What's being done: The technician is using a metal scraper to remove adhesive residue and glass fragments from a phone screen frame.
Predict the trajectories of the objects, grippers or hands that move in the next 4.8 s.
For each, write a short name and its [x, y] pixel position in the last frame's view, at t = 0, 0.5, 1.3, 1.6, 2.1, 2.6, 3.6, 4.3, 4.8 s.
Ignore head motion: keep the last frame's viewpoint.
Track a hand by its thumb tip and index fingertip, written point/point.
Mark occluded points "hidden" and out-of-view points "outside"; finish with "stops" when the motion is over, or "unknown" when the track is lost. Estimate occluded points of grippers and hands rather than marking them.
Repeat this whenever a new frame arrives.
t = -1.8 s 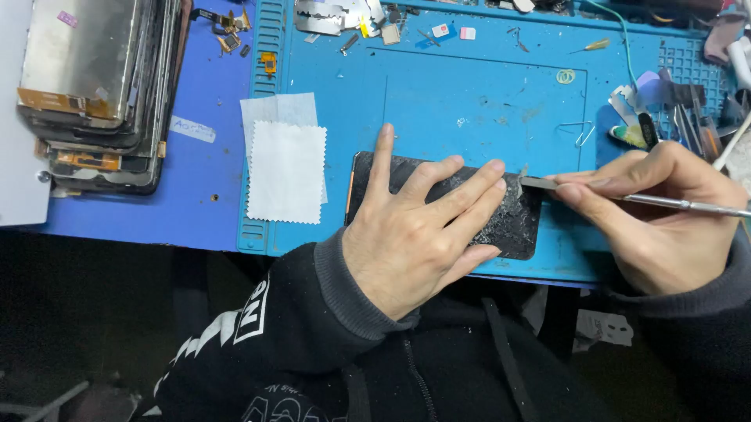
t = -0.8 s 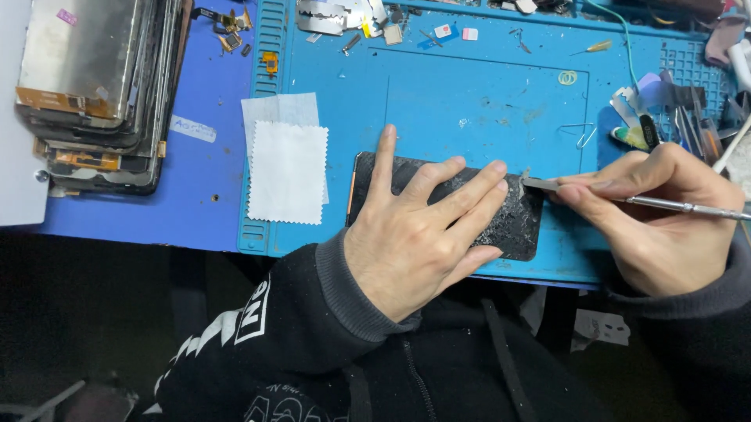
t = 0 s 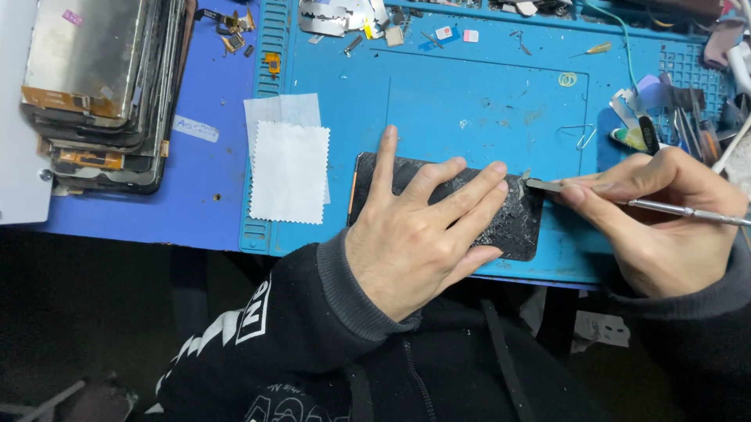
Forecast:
right hand: [578, 190]/[621, 204] [571, 189]/[615, 202] [567, 190]/[611, 203] [567, 191]/[612, 204] [559, 194]/[598, 203] [578, 186]/[621, 206] [567, 190]/[605, 201] [575, 185]/[616, 204] [565, 190]/[602, 199]

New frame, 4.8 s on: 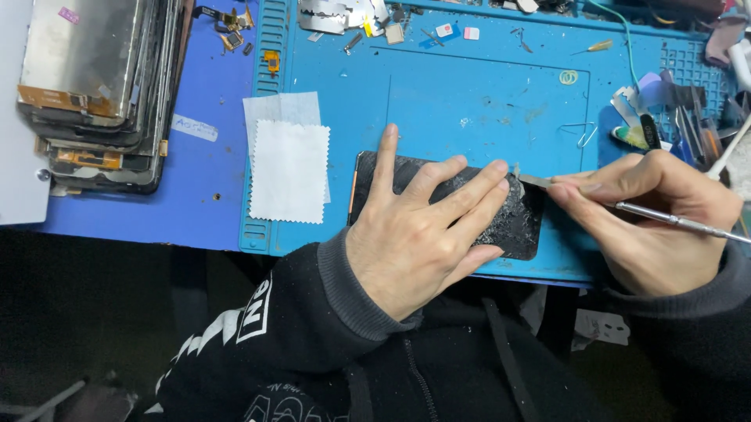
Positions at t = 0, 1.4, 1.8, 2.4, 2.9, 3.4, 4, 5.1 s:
right hand: [567, 189]/[604, 198] [575, 185]/[616, 202] [566, 189]/[607, 201] [563, 185]/[603, 196] [574, 183]/[619, 200] [565, 187]/[607, 206] [564, 184]/[602, 196] [573, 184]/[610, 199]

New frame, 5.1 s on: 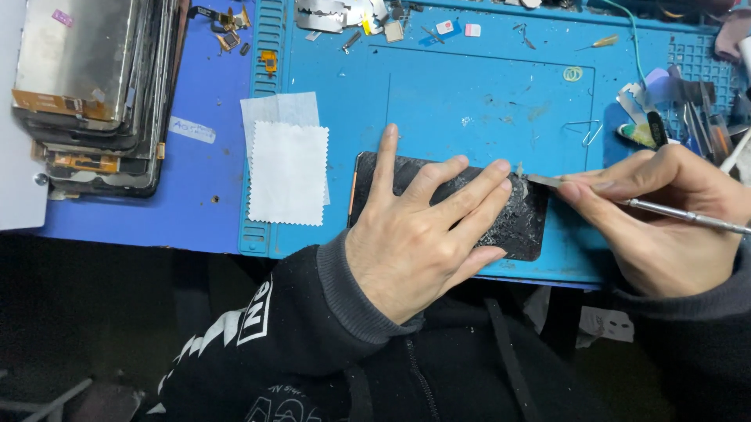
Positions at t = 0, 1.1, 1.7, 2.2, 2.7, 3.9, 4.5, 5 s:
metal scraper with thin silver handle: [650, 206] [640, 208] [642, 203] [652, 208] [642, 207] [663, 179] [656, 189] [647, 191]
right hand: [578, 183]/[616, 198] [566, 189]/[603, 197] [568, 181]/[606, 200] [575, 186]/[613, 198] [566, 190]/[602, 197] [595, 173]/[634, 166] [592, 175]/[634, 180] [580, 177]/[613, 181]

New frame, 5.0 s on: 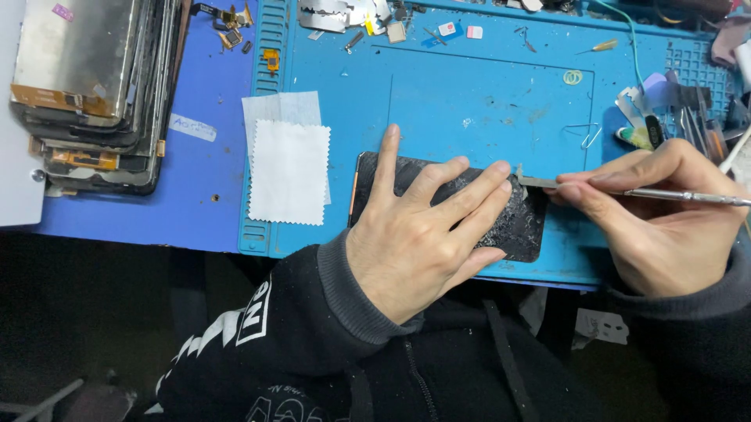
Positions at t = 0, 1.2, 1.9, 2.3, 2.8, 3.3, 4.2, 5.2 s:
metal scraper with thin silver handle: [645, 193] [647, 195] [640, 208] [644, 205] [639, 207] [648, 211] [655, 220] [652, 223]
left hand: [498, 260]/[504, 186] [498, 261]/[505, 186] [498, 262]/[504, 189] [499, 260]/[506, 186] [499, 261]/[504, 189] [500, 261]/[503, 186] [503, 261]/[517, 173] [490, 258]/[486, 180]
right hand: [579, 179]/[612, 183] [580, 178]/[611, 184] [571, 196]/[603, 200] [573, 190]/[614, 197] [570, 194]/[604, 195] [576, 184]/[615, 201] [560, 197]/[580, 199] [574, 203]/[613, 204]

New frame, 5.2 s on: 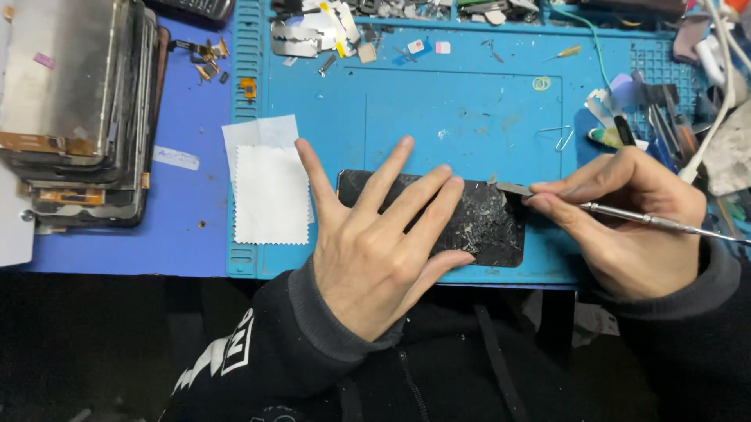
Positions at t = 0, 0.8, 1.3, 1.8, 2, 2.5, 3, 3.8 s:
metal scraper with thin silver handle: [623, 215] [606, 202] [619, 202] [609, 204] [614, 204] [606, 206] [615, 202] [603, 206]

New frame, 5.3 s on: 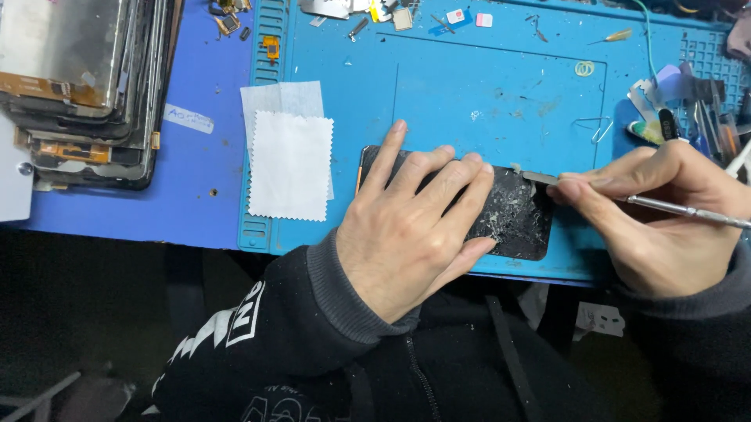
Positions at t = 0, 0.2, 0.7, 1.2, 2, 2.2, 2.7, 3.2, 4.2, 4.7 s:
metal scraper with thin silver handle: [652, 204] [654, 204] [642, 201] [669, 190] [651, 188] [676, 179] [666, 187] [666, 198] [665, 200] [657, 205]
right hand: [574, 178]/[618, 194] [576, 177]/[617, 193] [570, 181]/[607, 191] [598, 168]/[646, 169] [580, 176]/[627, 181] [604, 167]/[660, 162] [588, 178]/[634, 186] [591, 182]/[632, 191] [586, 182]/[630, 193] [581, 183]/[618, 195]

